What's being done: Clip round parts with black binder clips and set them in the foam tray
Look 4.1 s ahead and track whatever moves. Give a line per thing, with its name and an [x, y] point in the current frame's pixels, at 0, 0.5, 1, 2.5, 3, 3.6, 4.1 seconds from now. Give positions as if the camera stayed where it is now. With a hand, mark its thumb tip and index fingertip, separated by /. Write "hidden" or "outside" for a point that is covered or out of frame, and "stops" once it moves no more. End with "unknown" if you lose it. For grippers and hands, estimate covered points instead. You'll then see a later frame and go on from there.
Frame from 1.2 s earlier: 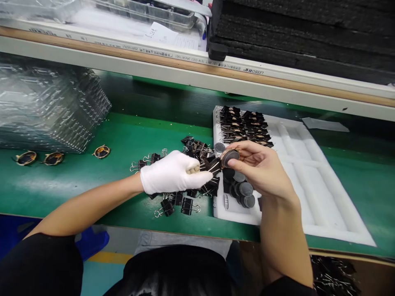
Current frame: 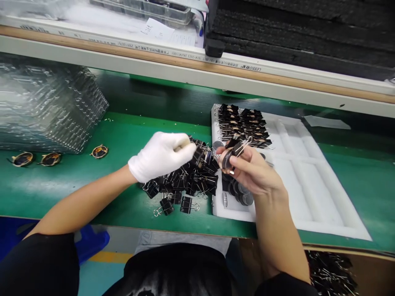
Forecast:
rose-gold watch case: [225, 162] [214, 168] [229, 149] [171, 134] [161, 134] [160, 134] [164, 127]
dark grey round pad: [228, 160] [214, 168] [230, 148] [171, 135] [163, 135] [162, 134] [166, 129]
black binder clip: [235, 149] [221, 156] [241, 145] [177, 126] [167, 126] [166, 128] [172, 125]
black binder clip: [199, 150] [198, 156] [208, 151] [155, 135] [156, 136] [154, 135] [156, 125]
left hand: [191, 147]/[177, 158] [201, 162]/[176, 164] [206, 159]/[181, 165] [153, 117]/[154, 112] [155, 119]/[156, 113] [149, 112]/[154, 112] [148, 116]/[151, 131]
right hand: [225, 157]/[224, 152] [212, 168]/[219, 152] [229, 144]/[236, 139] [176, 137]/[170, 131] [168, 139]/[163, 133] [167, 139]/[162, 132] [165, 128]/[167, 134]

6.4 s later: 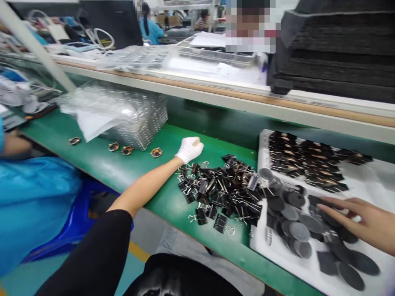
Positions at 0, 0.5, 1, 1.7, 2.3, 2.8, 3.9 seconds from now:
rose-gold watch case: [156, 152] [157, 153] [186, 148] [247, 149] [251, 162] [275, 155] [274, 161]
dark grey round pad: hidden hidden hidden [258, 148] [250, 160] [276, 155] [277, 164]
left hand: [200, 143]/[196, 148] [165, 156]/[157, 144] [185, 142]/[186, 136] [253, 127]/[263, 138] [266, 162]/[270, 138] [221, 188]/[221, 177] [227, 181]/[221, 173]

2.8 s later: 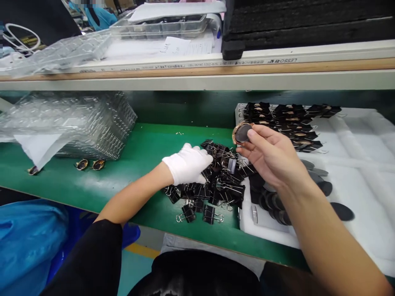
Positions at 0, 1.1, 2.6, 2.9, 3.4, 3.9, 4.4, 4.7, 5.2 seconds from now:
rose-gold watch case: [242, 134] [241, 141] [228, 153] [214, 168] [227, 158] [238, 141] [243, 130] [241, 133] [259, 130]
dark grey round pad: [244, 133] [246, 143] [233, 152] [218, 168] [229, 158] [240, 141] [243, 131] [241, 133] [263, 130]
black binder clip: hidden hidden [198, 149] [209, 139] [213, 146] [220, 136] [230, 140] [230, 140] [258, 140]
left hand: [204, 180]/[201, 168] [201, 174]/[194, 167] [200, 158]/[208, 156] [218, 147]/[222, 137] [223, 151]/[197, 156] [216, 144]/[196, 149] [227, 148]/[211, 160] [228, 147]/[214, 161] [209, 159]/[201, 156]
right hand: [245, 130]/[242, 129] [244, 141]/[242, 141] [235, 149]/[232, 144] [220, 165]/[216, 160] [231, 156]/[228, 151] [242, 137]/[240, 136] [247, 130]/[244, 131] [244, 132]/[241, 134] [262, 124]/[261, 126]

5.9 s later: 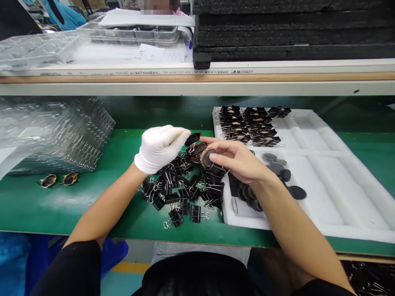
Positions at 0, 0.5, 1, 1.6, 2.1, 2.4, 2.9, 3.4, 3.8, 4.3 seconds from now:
rose-gold watch case: [208, 159] [205, 165] [206, 157] [221, 143] [231, 146] [229, 155] [223, 155] [219, 151] [224, 183] [307, 110]
dark grey round pad: [210, 159] [208, 164] [207, 157] [223, 143] [232, 146] [230, 155] [223, 154] [219, 150] [224, 180] hidden
black binder clip: [217, 169] [215, 174] hidden hidden [246, 142] [242, 151] [234, 155] [232, 151] [230, 200] hidden
black binder clip: [193, 140] [191, 126] [192, 147] [195, 135] [211, 151] [220, 161] [213, 155] [210, 152] [217, 172] hidden
left hand: [187, 133]/[186, 135] [184, 124]/[185, 126] [198, 138]/[189, 153] [192, 139]/[181, 151] [209, 157]/[198, 168] [217, 168]/[202, 178] [210, 157]/[198, 163] [206, 156]/[199, 155] [214, 154]/[199, 186] [196, 148]/[202, 168]
right hand: [209, 155]/[204, 155] [206, 161]/[197, 159] [208, 157]/[205, 154] [219, 139]/[218, 140] [225, 147]/[225, 141] [226, 159]/[223, 152] [219, 165]/[215, 154] [220, 157]/[215, 148] [237, 182]/[227, 180] [305, 113]/[297, 112]

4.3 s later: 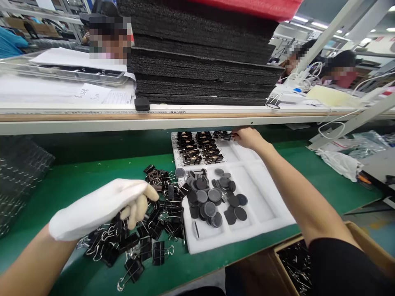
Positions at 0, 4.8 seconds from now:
left hand: [146, 183]/[155, 203] [138, 190]/[146, 189]
right hand: [234, 137]/[230, 136] [189, 195]/[194, 189]

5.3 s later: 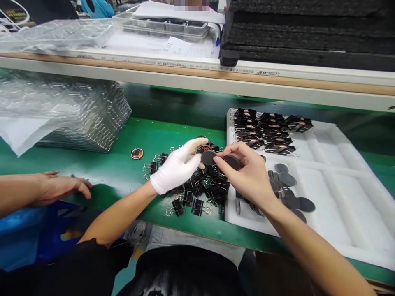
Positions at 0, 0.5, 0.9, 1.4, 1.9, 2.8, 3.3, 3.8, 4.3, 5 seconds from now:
rose-gold watch case: [204, 149] [209, 157] [211, 160] [225, 157] [213, 180] [215, 174] [198, 175] [206, 175] [214, 184] [228, 159]
dark grey round pad: [209, 158] [212, 157] [212, 158] [226, 157] [215, 180] [216, 174] [197, 177] [206, 176] [216, 187] [229, 159]
large black round pad: [231, 163] [233, 165] [235, 167] [247, 165] [239, 178] [238, 172] [217, 178] [231, 175] [234, 183] [252, 163]
black binder clip: hidden hidden hidden hidden [202, 164] [202, 162] [188, 150] [196, 163] [202, 177] [214, 158]
left hand: [202, 155]/[207, 140] [208, 156]/[214, 150] [212, 160]/[213, 152] [192, 178]/[192, 171] [199, 167]/[189, 167] [194, 163]/[199, 159] [187, 150]/[180, 146] [199, 164]/[191, 156] [203, 186]/[182, 174] [207, 161]/[195, 171]
right hand: [216, 158]/[223, 157] [219, 173]/[214, 180] [214, 163]/[214, 160] [227, 158]/[226, 161] [216, 180]/[211, 177] [216, 174]/[214, 171] [201, 177]/[197, 175] [208, 174]/[206, 171] [214, 187]/[209, 186] [229, 158]/[228, 158]

